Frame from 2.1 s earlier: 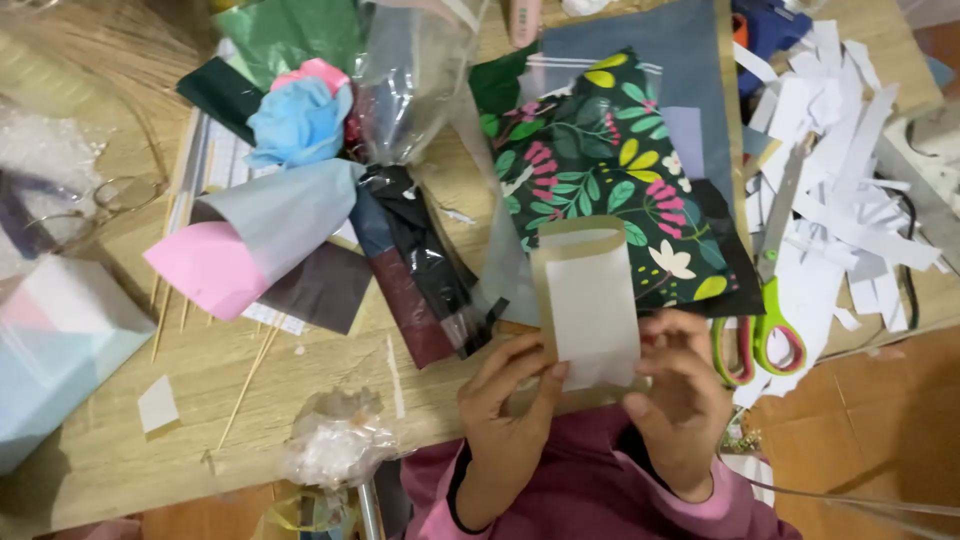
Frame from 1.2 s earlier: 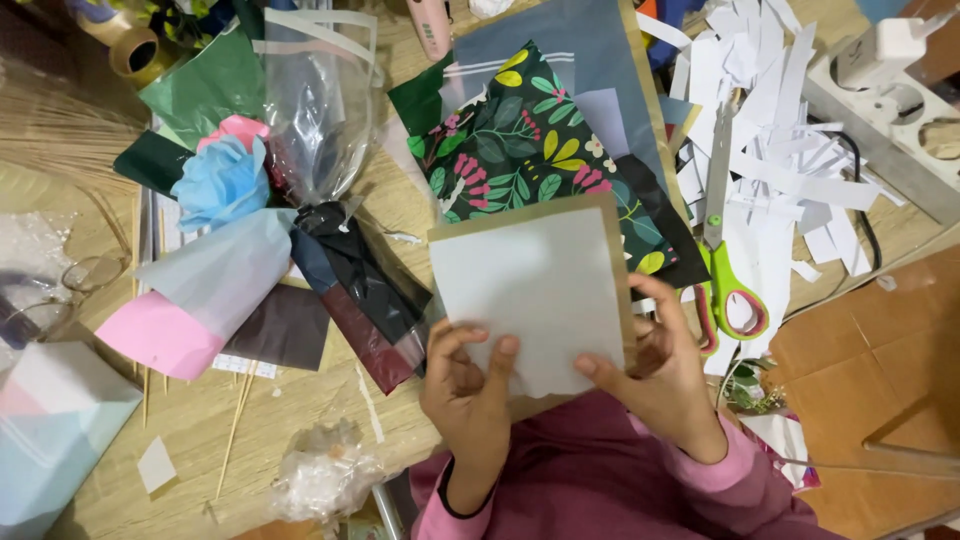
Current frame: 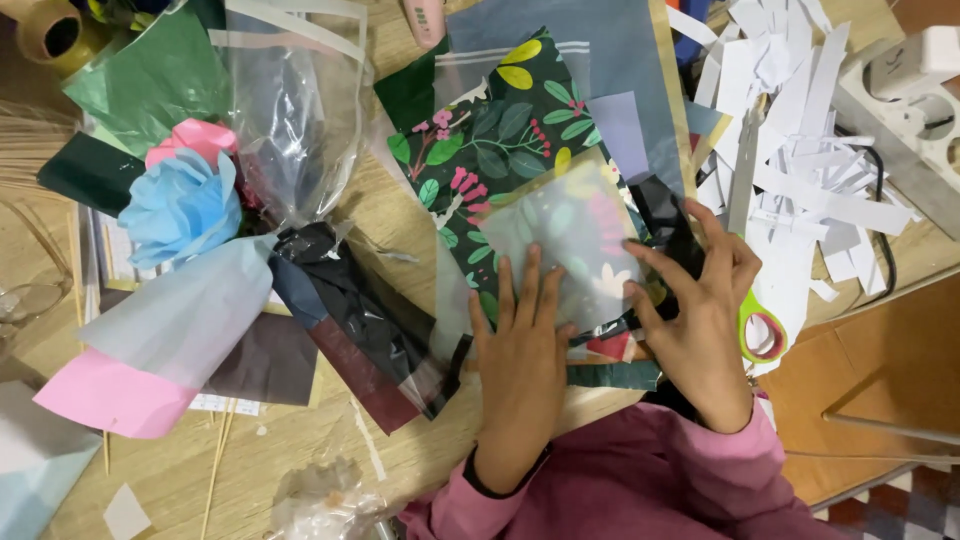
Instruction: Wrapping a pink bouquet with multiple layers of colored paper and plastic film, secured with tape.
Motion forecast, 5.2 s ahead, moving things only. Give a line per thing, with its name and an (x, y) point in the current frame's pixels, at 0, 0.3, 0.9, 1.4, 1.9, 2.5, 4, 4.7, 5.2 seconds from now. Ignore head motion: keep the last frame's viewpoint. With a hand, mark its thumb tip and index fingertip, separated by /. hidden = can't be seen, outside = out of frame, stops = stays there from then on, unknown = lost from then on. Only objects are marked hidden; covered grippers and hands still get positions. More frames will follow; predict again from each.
wrapped bouquet of blue and pink roses: (247, 228) (247, 228) (247, 228) (247, 228) (247, 228) (315, 319) (325, 338) (332, 333) (319, 329)
black wrapping paper piece: (360, 307) (360, 307) (360, 307) (360, 307) (360, 307) (411, 388) (402, 447) (367, 464) (353, 461)
clear tape strip: hidden hidden hidden hidden hidden hidden (377, 341) (391, 353) (397, 364)
left hand: (569, 324)/(560, 270) (567, 317)/(558, 268) (552, 315)/(537, 260) (517, 429)/(534, 373) outside/(285, 491) (353, 442)/(354, 411) (337, 414)/(327, 377) (330, 403)/(332, 367) (293, 397)/(314, 363)
right hand: (630, 282)/(624, 251) (561, 314)/(564, 230) (590, 267)/(595, 206) (739, 397)/(739, 375) (379, 447)/(340, 392) (392, 376)/(375, 348) (386, 348)/(387, 343) (412, 355)/(401, 359) (479, 346)/(458, 326)

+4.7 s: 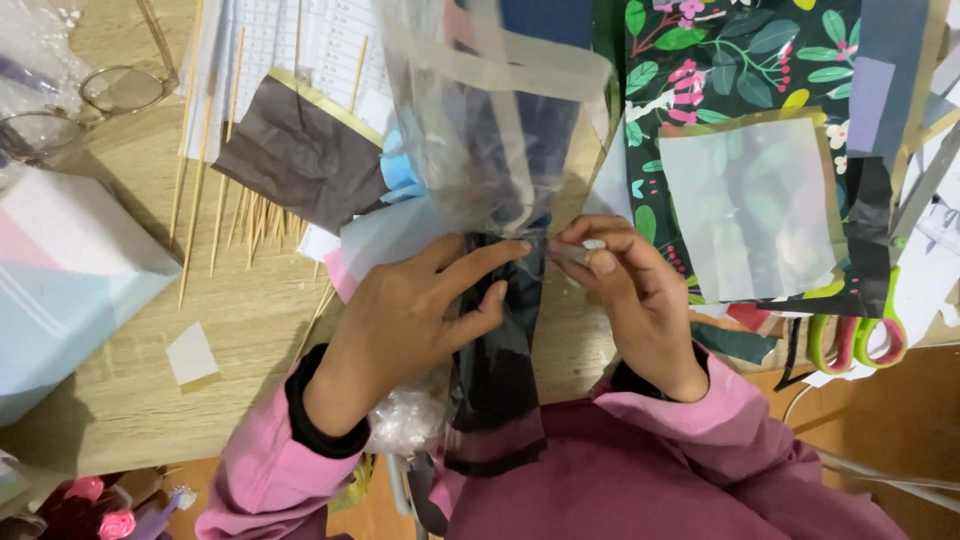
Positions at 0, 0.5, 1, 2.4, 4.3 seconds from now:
wrapped bouquet of blue and pink roses: (480, 218) (458, 211) (473, 218) (545, 210) (545, 210)
black wrapping paper piece: (492, 360) (469, 355) (496, 348) (550, 308) (550, 308)
clear tape strip: (573, 251) (604, 260) (595, 273) (426, 522) (456, 492)
left hand: (498, 284)/(519, 246) (446, 271)/(485, 239) (464, 321)/(470, 255) outside/(367, 539) (374, 449)/(372, 439)
right hand: (603, 257)/(578, 260) (741, 257)/(696, 234) (650, 279)/(642, 254) (491, 501)/(494, 500) (622, 361)/(605, 360)

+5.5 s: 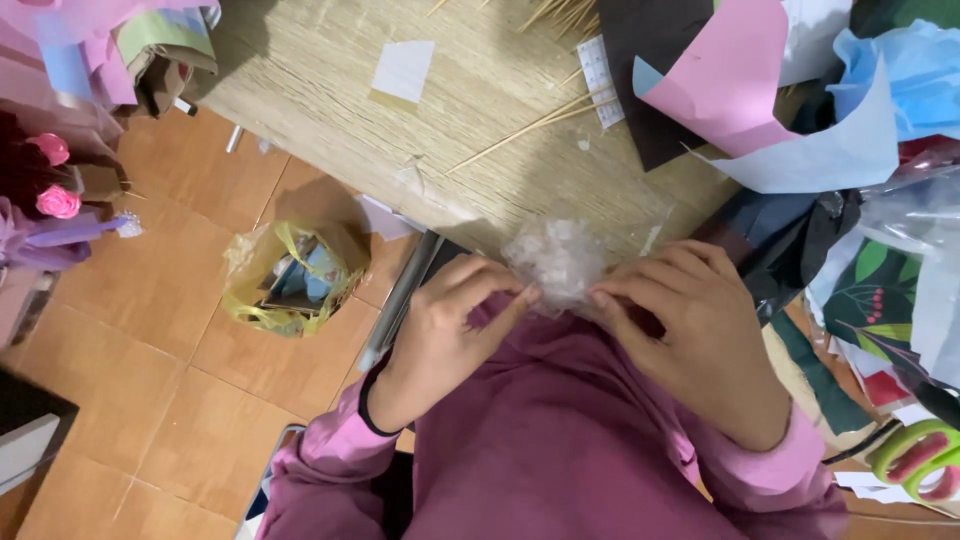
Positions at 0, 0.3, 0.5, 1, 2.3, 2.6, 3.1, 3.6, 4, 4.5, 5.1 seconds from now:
wrapped bouquet of blue and pink roses: (862, 165) (862, 165) (862, 165) (862, 165) (815, 198) (803, 197) (784, 193) (788, 205) (771, 190) (813, 205) (813, 205)
black wrapping paper piece: (795, 255) (795, 255) (795, 255) (795, 255) (787, 309) (769, 314) (758, 316) (736, 322) (726, 318) (780, 292) (780, 292)
clear tape strip: (558, 297) (557, 283) (560, 286) (560, 272) hidden hidden hidden hidden hidden hidden hidden
clear tape strip: hidden hidden hidden hidden hidden (858, 244) (852, 240) (853, 259) (896, 263) (907, 368) (672, 367)
left hand: (534, 297)/(525, 292) (528, 284)/(522, 281) (529, 287)/(520, 282) (531, 268)/(522, 267) (834, 293)/(826, 230) (839, 292)/(848, 224) (817, 275)/(835, 225) (794, 272)/(811, 228) (770, 274)/(781, 222) (896, 394)/(904, 351) (642, 364)/(640, 366)
right hand: (598, 296)/(596, 293) (586, 278)/(593, 275) (596, 291)/(598, 287) (579, 260)/(595, 255) (895, 280)/(890, 262) (856, 258)/(851, 253) (873, 253)/(841, 259) (896, 273)/(849, 270) outside/(959, 312) (896, 362)/(873, 358) (705, 387)/(688, 364)

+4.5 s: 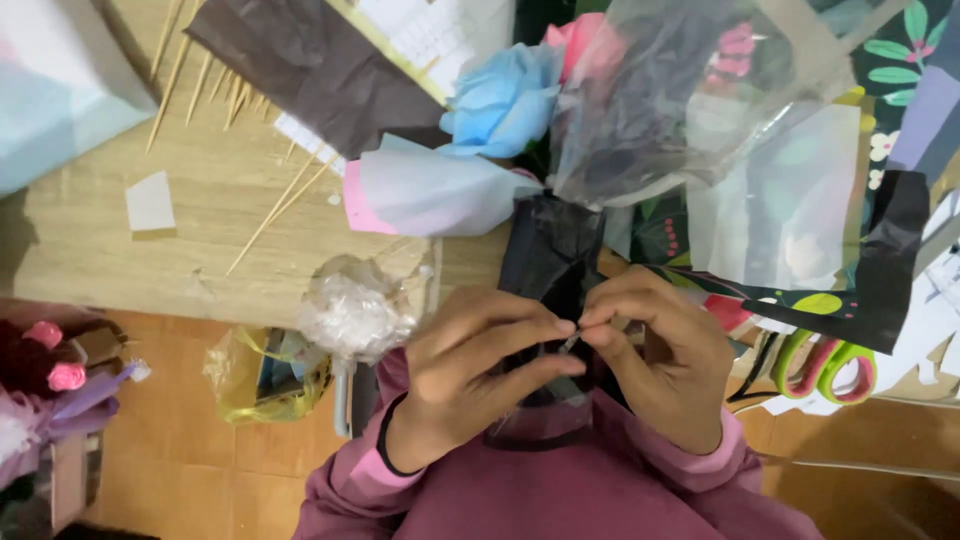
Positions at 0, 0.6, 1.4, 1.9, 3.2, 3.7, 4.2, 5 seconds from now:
wrapped bouquet of blue and pink roses: (543, 172) (543, 172) (543, 172) (543, 172) (525, 207) (530, 210) (565, 172) (580, 184)
black wrapping paper piece: (547, 278) (547, 278) (547, 278) (547, 278) (514, 364) (522, 355) (571, 302) (588, 319)
clear tape strip: (573, 336) (375, 409) (338, 337) (341, 322) hidden hidden hidden hidden
left hand: (576, 365)/(558, 322) (357, 413)/(347, 417) (318, 344)/(301, 354) (287, 395)/(285, 385) (510, 297)/(497, 298) (528, 300)/(506, 241) (566, 308)/(568, 243) (503, 272)/(487, 226)
right hand: (593, 324)/(589, 322) (422, 413)/(410, 394) (360, 330)/(375, 323) (377, 435)/(385, 417) (570, 309)/(607, 247) (586, 289)/(611, 241) (597, 272)/(640, 205) (610, 275)/(658, 231)

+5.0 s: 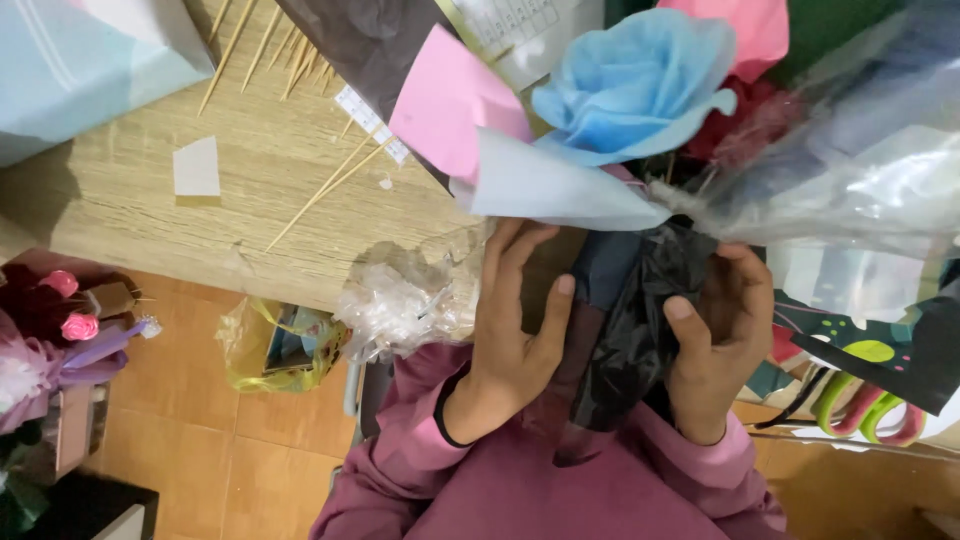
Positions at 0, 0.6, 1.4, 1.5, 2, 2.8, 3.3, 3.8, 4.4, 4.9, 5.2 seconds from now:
wrapped bouquet of blue and pink roses: (645, 187) (608, 180) (630, 207) (633, 200) (643, 208) (661, 253) (584, 249) (610, 232) (592, 201) (599, 203) (607, 208)
black wrapping paper piece: (638, 330) (617, 342) (610, 365) (608, 365) (615, 367) (620, 428) (596, 431) (592, 412) (601, 388) stops
left hand: (561, 273)/(549, 223) (579, 288)/(552, 212) (581, 306)/(584, 245) (582, 307)/(587, 246) (589, 303)/(607, 254) (603, 372)/(636, 328) (557, 375)/(550, 311) (569, 349)/(569, 288) (568, 297)/(564, 231) (566, 300)/(577, 240) (571, 302)/(584, 246)
right hand: (666, 286)/(722, 246) (637, 289)/(662, 238) (621, 274)/(634, 274) (618, 266)/(628, 279) (643, 252)/(650, 285) (647, 290)/(659, 326) (592, 317)/(597, 311) (618, 285)/(626, 295) (596, 264)/(605, 271) (603, 268)/(615, 270) (613, 265)/(620, 272)

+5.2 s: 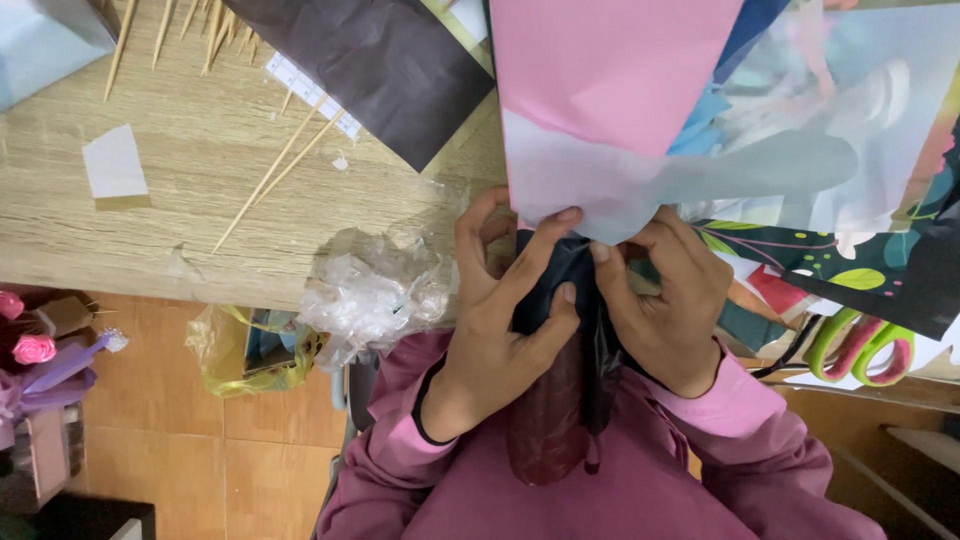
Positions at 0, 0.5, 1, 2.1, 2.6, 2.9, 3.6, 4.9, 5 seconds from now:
wrapped bouquet of blue and pink roses: (593, 172) (593, 188) (589, 196) (654, 203) (647, 199) (636, 205) (635, 204) (655, 242) (655, 242)
black wrapping paper piece: (600, 368) (613, 368) (594, 384) (638, 323) (632, 317) (625, 326) (619, 330) (637, 400) (662, 433)
left hand: (562, 280)/(573, 218) (575, 294)/(583, 230) (572, 293)/(584, 234) (598, 262)/(586, 266) (571, 266)/(560, 274) (566, 277)/(547, 270) (586, 276)/(543, 273) (570, 431)/(499, 356) (597, 465)/(582, 354)
right hand: (603, 235)/(611, 241) (601, 263)/(605, 257) (606, 258)/(612, 259) (699, 266)/(688, 267) (738, 257)/(714, 251) (736, 278)/(720, 269) (737, 265)/(719, 259) (692, 376)/(725, 357) (736, 377)/(780, 345)

